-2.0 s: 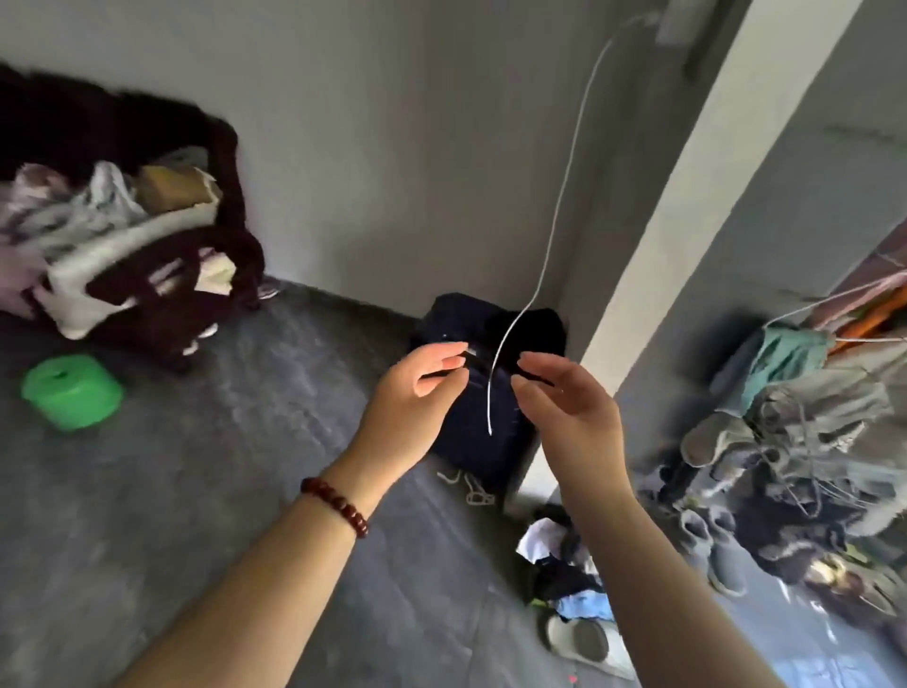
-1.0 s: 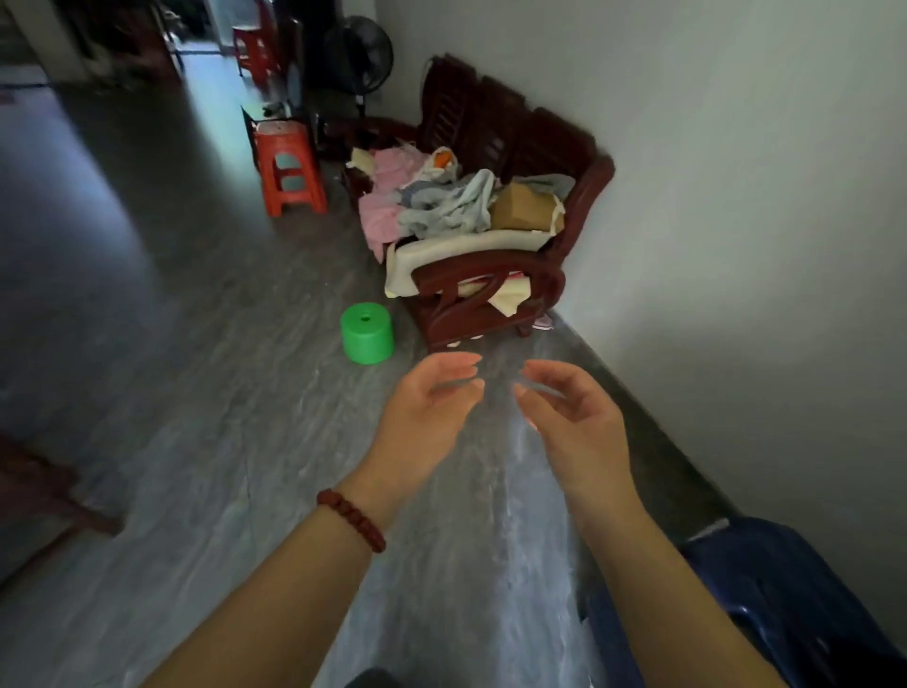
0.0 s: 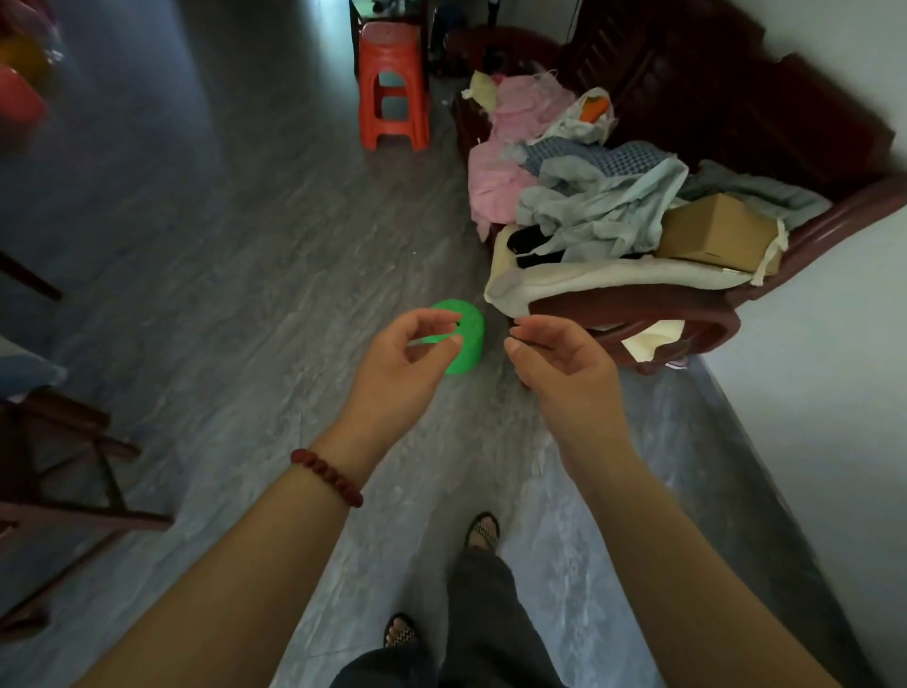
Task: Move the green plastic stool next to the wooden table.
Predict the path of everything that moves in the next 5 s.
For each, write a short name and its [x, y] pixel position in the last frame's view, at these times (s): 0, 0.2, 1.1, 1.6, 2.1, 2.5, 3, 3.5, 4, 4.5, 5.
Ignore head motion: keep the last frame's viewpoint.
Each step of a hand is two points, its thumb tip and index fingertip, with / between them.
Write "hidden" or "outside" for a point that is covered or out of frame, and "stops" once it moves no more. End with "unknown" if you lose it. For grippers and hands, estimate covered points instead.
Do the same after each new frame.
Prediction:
small round green plastic stool: [461, 335] [461, 335] [461, 335] [461, 335] [461, 335] [461, 335] [456, 335] [456, 323] [455, 324] [489, 370] [548, 500]
left hand: [458, 331]/[461, 314] [463, 251]/[466, 239] [441, 108]/[448, 90] [444, 145]/[450, 133] [448, 246]/[455, 241] [443, 302]/[449, 298] [439, 323]/[447, 317] [444, 301]/[449, 292] [442, 296]/[454, 288] [478, 339]/[500, 332] [515, 459]/[562, 479]
right hand: [507, 343]/[514, 323] [501, 252]/[508, 235] [452, 119]/[456, 106] [455, 140]/[458, 135] [456, 243]/[457, 236] [450, 301]/[452, 300] [441, 330]/[448, 330] [439, 309]/[450, 306] [436, 302]/[450, 304] [473, 342]/[489, 349] [532, 466]/[549, 479]

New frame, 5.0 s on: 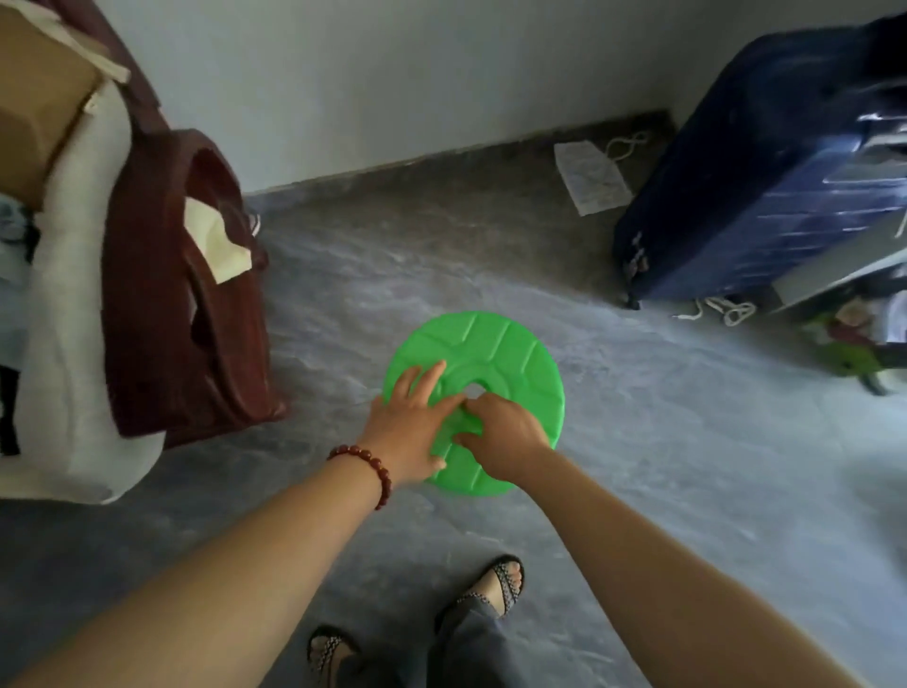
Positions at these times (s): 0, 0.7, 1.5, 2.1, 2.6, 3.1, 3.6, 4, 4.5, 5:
small round green plastic stool: [475, 401] outside outside outside outside outside outside outside outside outside
left hand: [442, 462]/[463, 389] [888, 396]/outside outside outside outside outside outside outside outside outside
right hand: [454, 436]/[463, 406] outside outside outside outside outside outside outside outside outside

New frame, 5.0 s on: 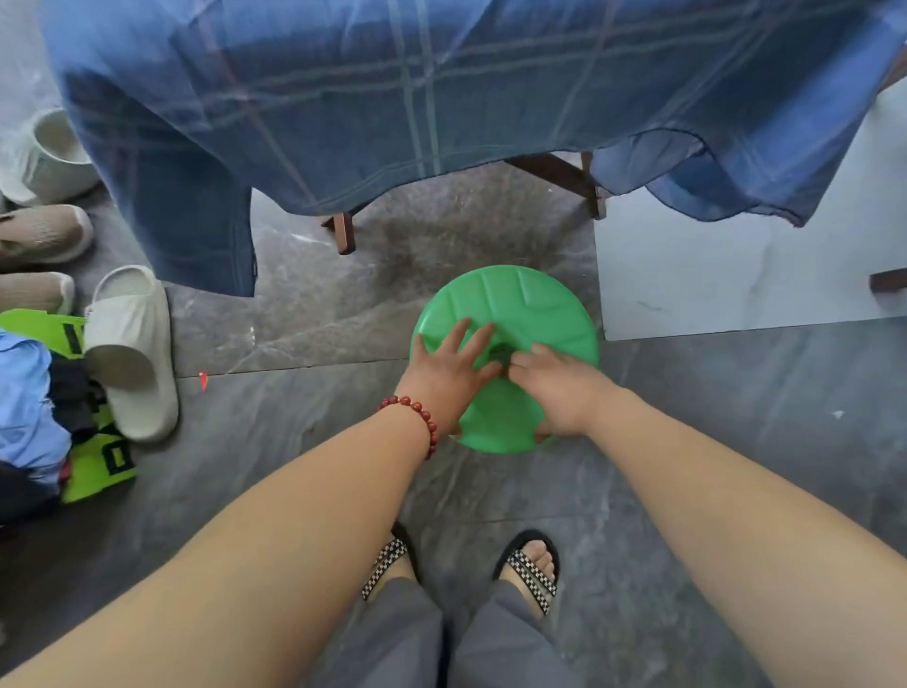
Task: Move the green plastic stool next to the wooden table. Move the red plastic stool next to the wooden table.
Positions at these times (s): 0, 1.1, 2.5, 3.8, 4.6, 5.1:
small round green plastic stool: [505, 357] [504, 379] [504, 379] hidden hidden hidden
left hand: [456, 426]/[498, 354] [489, 431]/[519, 343] unknown
right hand: [534, 435]/[511, 377] [528, 429]/[521, 350] unknown

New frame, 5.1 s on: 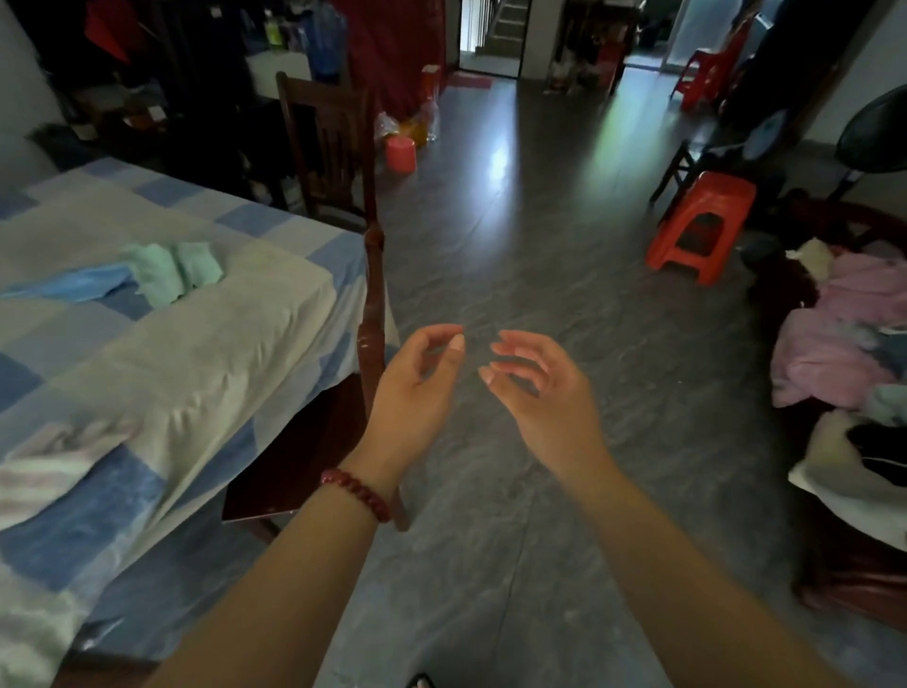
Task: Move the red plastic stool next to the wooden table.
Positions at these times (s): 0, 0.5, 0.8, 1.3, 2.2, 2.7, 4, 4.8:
left hand: [460, 338]/[467, 329] [506, 218]/[509, 216] [531, 148]/[532, 147] [509, 123]/[509, 112] [469, 62]/[469, 57] [461, 43]/[460, 41] [439, 3]/outside outside
right hand: [479, 371]/[499, 339] [521, 238]/[534, 217] [537, 172]/[548, 153] [522, 131]/[528, 116] [482, 70]/[485, 59] [473, 45]/[476, 38] [447, 5]/[448, 3] outside

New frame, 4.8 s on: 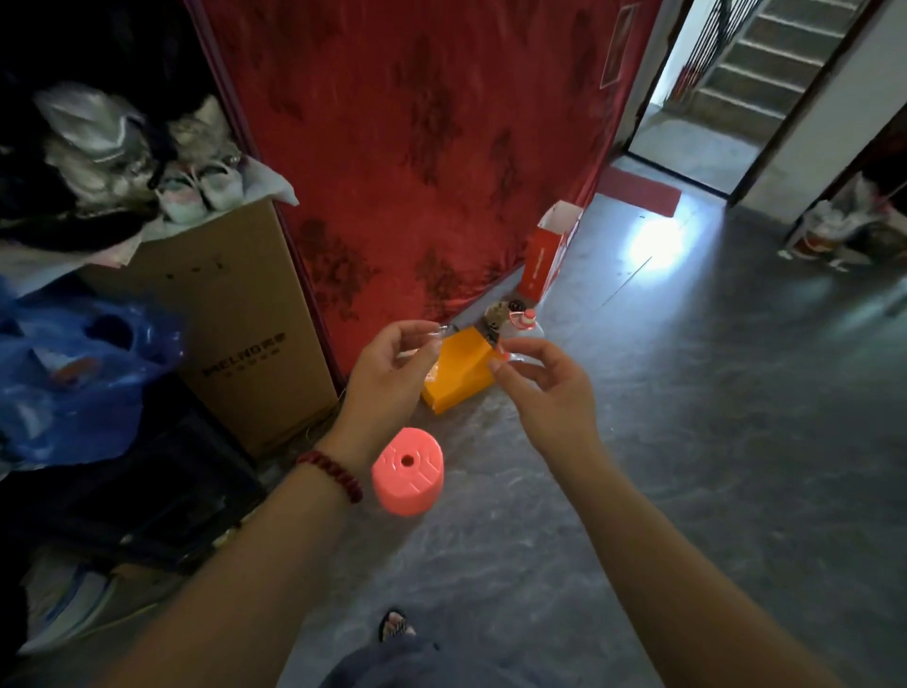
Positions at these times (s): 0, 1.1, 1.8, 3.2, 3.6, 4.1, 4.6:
small round red plastic stool: [408, 470] [408, 470] [408, 470] [386, 429] [365, 385] [331, 360] [195, 478]
left hand: [436, 339]/[443, 326] [400, 296]/[399, 288] [406, 425]/[399, 413] [395, 447]/[377, 426] [384, 407]/[353, 379] [354, 399]/[313, 329] [260, 553]/[150, 449]
right hand: [492, 359]/[501, 346] [423, 303]/[419, 299] [409, 409]/[402, 407] [393, 438]/[378, 428] [372, 387]/[355, 380] [344, 356]/[319, 345] [255, 499]/[169, 469]

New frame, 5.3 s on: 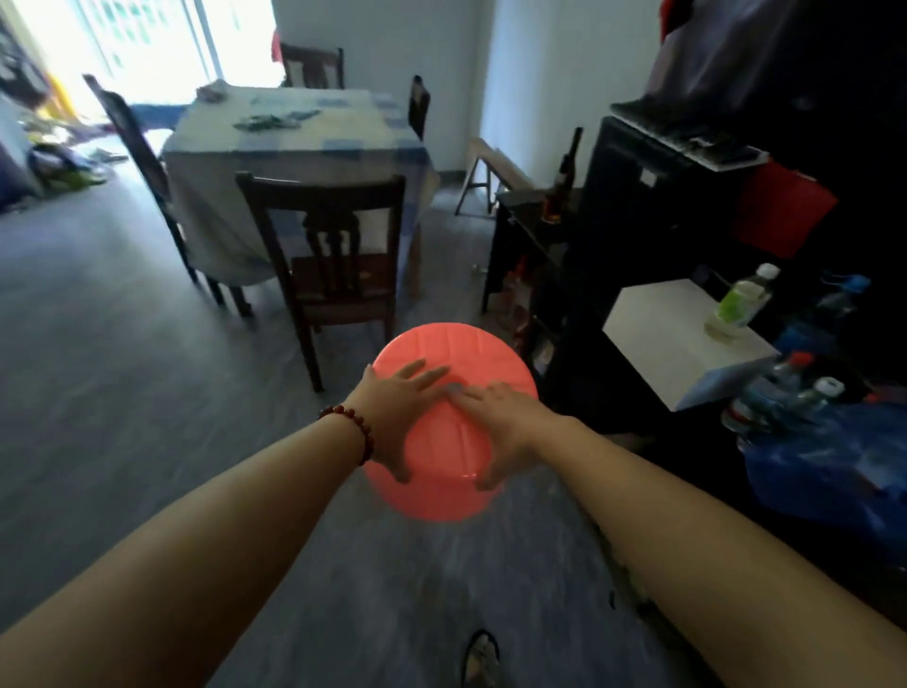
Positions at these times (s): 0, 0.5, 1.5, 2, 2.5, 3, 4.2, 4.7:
small round red plastic stool: [451, 416] [348, 325] [90, 256] [76, 201] [23, 175] outside outside outside
left hand: [406, 482]/[459, 375] [330, 383]/[345, 295] [81, 300]/[73, 238] [69, 235]/[62, 184] [17, 203]/[11, 160] outside outside outside
right hand: [475, 484]/[448, 384] [385, 366]/[340, 306] [135, 277]/[76, 242] [110, 215]/[62, 187] [55, 184]/[8, 161] outside outside outside

